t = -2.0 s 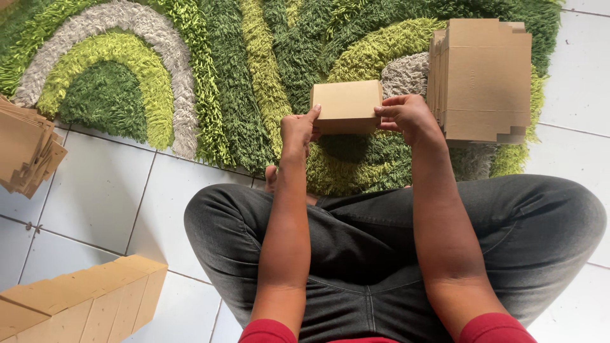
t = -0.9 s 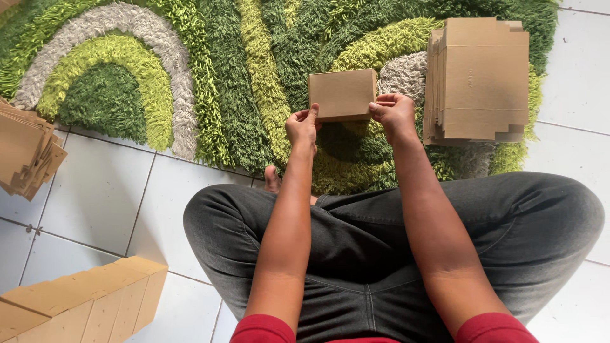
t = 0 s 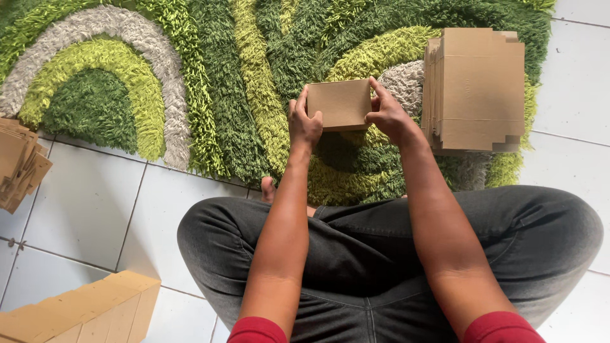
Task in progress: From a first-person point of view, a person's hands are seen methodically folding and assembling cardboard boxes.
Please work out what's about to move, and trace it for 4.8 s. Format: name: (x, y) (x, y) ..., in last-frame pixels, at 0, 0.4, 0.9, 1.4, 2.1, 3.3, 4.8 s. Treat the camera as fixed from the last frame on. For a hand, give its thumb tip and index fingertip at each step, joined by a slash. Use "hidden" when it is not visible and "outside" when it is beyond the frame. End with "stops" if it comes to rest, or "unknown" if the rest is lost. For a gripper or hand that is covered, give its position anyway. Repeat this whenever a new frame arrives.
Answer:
folded brown cardboard box: (338, 105) (337, 103) (336, 102) (337, 104) (335, 106) (344, 101) outside
left hand: (319, 117)/(308, 88) (320, 101)/(303, 79) (317, 98)/(303, 78) (313, 98)/(310, 90) (303, 103)/(310, 120) (310, 106)/(317, 105) outside
right hand: (367, 123)/(371, 77) (359, 93)/(367, 78) (362, 97)/(371, 70) (359, 97)/(366, 88) (359, 112)/(368, 90) (375, 102)/(366, 105) (159, 319)/(167, 311)

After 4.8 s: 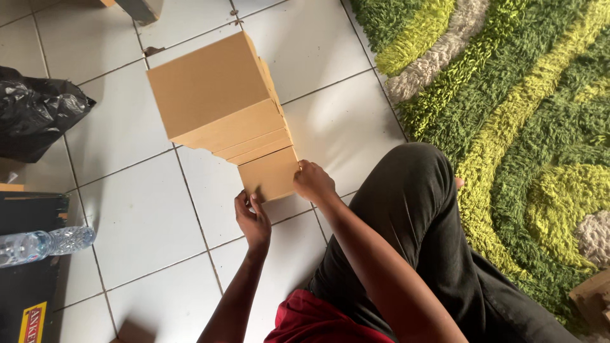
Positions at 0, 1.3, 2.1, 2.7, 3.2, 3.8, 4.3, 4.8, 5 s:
folded brown cardboard box: (270, 175) hidden hidden hidden hidden hidden hidden (354, 168) (354, 168)
flat die-cut cardboard box blank: outside outside outside outside (577, 206) (564, 212) outside (599, 197) (599, 206)
left hand: (251, 195)/(250, 195) outside (586, 275)/outside outside (605, 154)/outside (565, 176)/(557, 172) (599, 198)/(600, 186) (539, 182)/(545, 171) (531, 178)/(513, 159)
right hand: (303, 173)/(302, 172) outside outside outside outside outside outside outside outside

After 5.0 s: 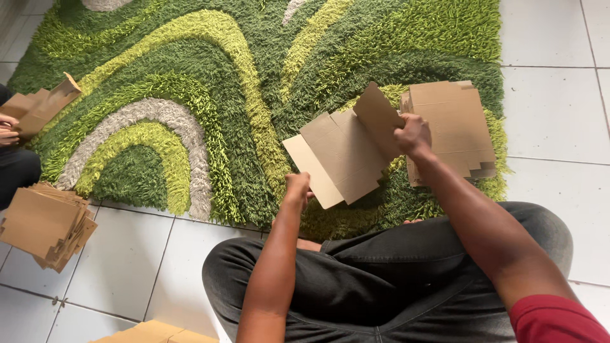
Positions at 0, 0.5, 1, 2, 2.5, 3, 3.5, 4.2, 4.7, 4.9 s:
flat die-cut cardboard box blank: (345, 152) (341, 168) (335, 179) (336, 182) (333, 187) (333, 188) (334, 193) (343, 199) (342, 199) (340, 195)
left hand: (307, 179)/(292, 178) (351, 194)/(344, 164) (350, 185)/(346, 183) (308, 168)/(311, 164) (334, 196)/(330, 167) (327, 186)/(318, 162) (323, 178)/(313, 157) (320, 169)/(322, 168) (313, 178)/(318, 173) (308, 168)/(309, 167)
right hand: (397, 133)/(389, 125) (364, 126)/(361, 130) (348, 185)/(345, 187) (360, 203)/(347, 192) (313, 181)/(320, 162) (323, 176)/(332, 157) (347, 175)/(356, 155) (334, 164)/(336, 165) (367, 160)/(365, 162) (363, 155)/(362, 155)

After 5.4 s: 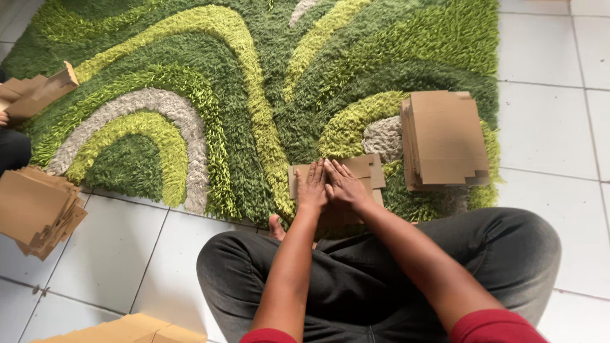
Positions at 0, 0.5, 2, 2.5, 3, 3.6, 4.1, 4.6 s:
left hand: (327, 186)/(326, 166) (301, 182)/(289, 168) (324, 188)/(321, 178) (314, 167)/(312, 138) (345, 203)/(331, 172) (344, 213)/(332, 178) (340, 220)/(321, 182) (336, 221)/(316, 183)
right hand: (327, 189)/(325, 164) (357, 180)/(363, 159) (362, 192)/(358, 177) (362, 168)/(364, 168) (359, 168)/(366, 171) (339, 208)/(347, 175) (358, 198)/(348, 179) (358, 202)/(354, 178)

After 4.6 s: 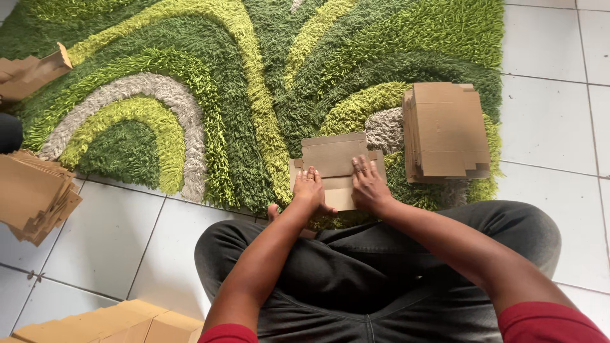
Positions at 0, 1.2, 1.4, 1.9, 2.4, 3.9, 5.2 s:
flat die-cut cardboard box blank: (336, 173) (336, 173) (337, 175) (338, 172) (338, 145) (312, 147) (305, 163)
left hand: (336, 211)/(317, 172) (322, 220)/(309, 196) (310, 181)/(291, 175) (316, 179)/(299, 139) (303, 150)/(303, 136) (330, 199)/(335, 176) (342, 194)/(342, 187)
right hand: (358, 192)/(356, 168) (372, 176)/(369, 171) (378, 155)/(375, 144) (373, 185)/(398, 165) (394, 151)/(414, 136) (352, 193)/(356, 180) (362, 186)/(358, 185)

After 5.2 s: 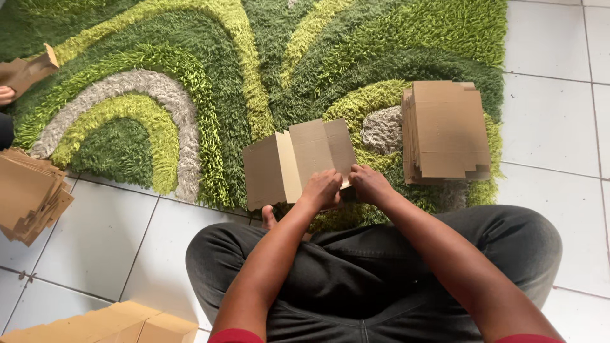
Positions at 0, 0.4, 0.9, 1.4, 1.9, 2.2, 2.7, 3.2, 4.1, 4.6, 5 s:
left hand: (338, 194)/(337, 187) (336, 181)/(334, 182) (338, 179)/(331, 175) (340, 180)/(333, 177) (335, 178)/(334, 177) (333, 175)/(334, 177) (341, 178)/(333, 178) (334, 180)/(334, 175) (321, 185)/(330, 177) (326, 208)/(322, 183) (325, 204)/(325, 191)
right hand: (358, 186)/(354, 185) (357, 173)/(354, 174) (350, 176)/(359, 166) (348, 180)/(358, 166) (351, 178)/(360, 165) (340, 183)/(361, 155) (346, 182)/(359, 164) (350, 180)/(359, 163) (358, 178)/(364, 162) (340, 182)/(330, 176) (345, 204)/(335, 186)

